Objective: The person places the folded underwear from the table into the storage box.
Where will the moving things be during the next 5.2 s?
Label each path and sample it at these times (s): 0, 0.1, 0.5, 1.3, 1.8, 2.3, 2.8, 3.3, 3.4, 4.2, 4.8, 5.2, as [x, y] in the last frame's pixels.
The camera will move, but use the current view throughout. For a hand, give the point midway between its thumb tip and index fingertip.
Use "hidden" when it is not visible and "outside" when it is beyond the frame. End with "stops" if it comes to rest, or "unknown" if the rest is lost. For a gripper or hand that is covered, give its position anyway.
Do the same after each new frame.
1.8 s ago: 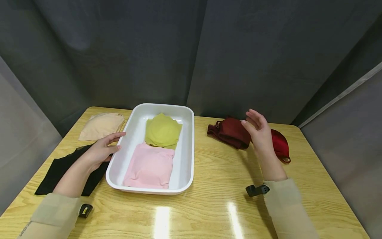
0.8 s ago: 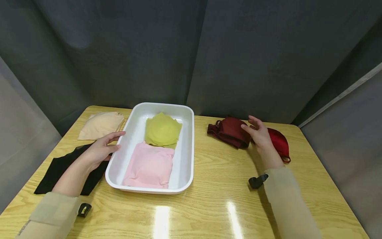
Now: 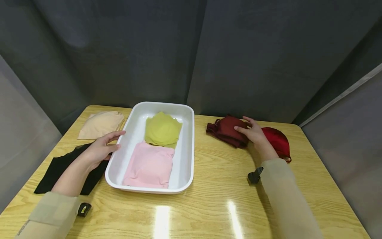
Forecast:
folded maroon bra: [230, 131] [229, 132] [228, 132] [226, 133] [226, 133] [226, 132] [226, 131] [228, 131] [228, 131] [229, 128] [227, 125] [224, 123]
right hand: [244, 122] [243, 122] [242, 122] [239, 126] [238, 127] [239, 125] [240, 124] [240, 124] [240, 123] [242, 120] [242, 117] [241, 116]

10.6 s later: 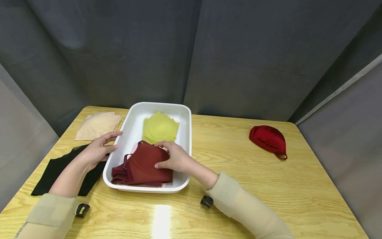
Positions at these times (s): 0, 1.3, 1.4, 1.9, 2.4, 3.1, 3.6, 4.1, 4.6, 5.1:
right hand: [161, 154] [185, 133] [188, 130] [204, 125] [224, 120] [252, 118] [265, 120] [271, 123] [276, 126] [281, 128]

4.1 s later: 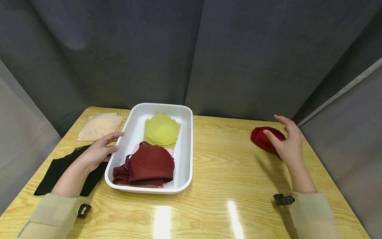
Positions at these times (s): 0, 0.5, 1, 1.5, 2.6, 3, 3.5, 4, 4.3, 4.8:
right hand: [273, 124] [278, 127] [282, 129] [282, 131] [281, 133] [280, 134] [280, 134] [279, 135] [279, 134] [278, 129]

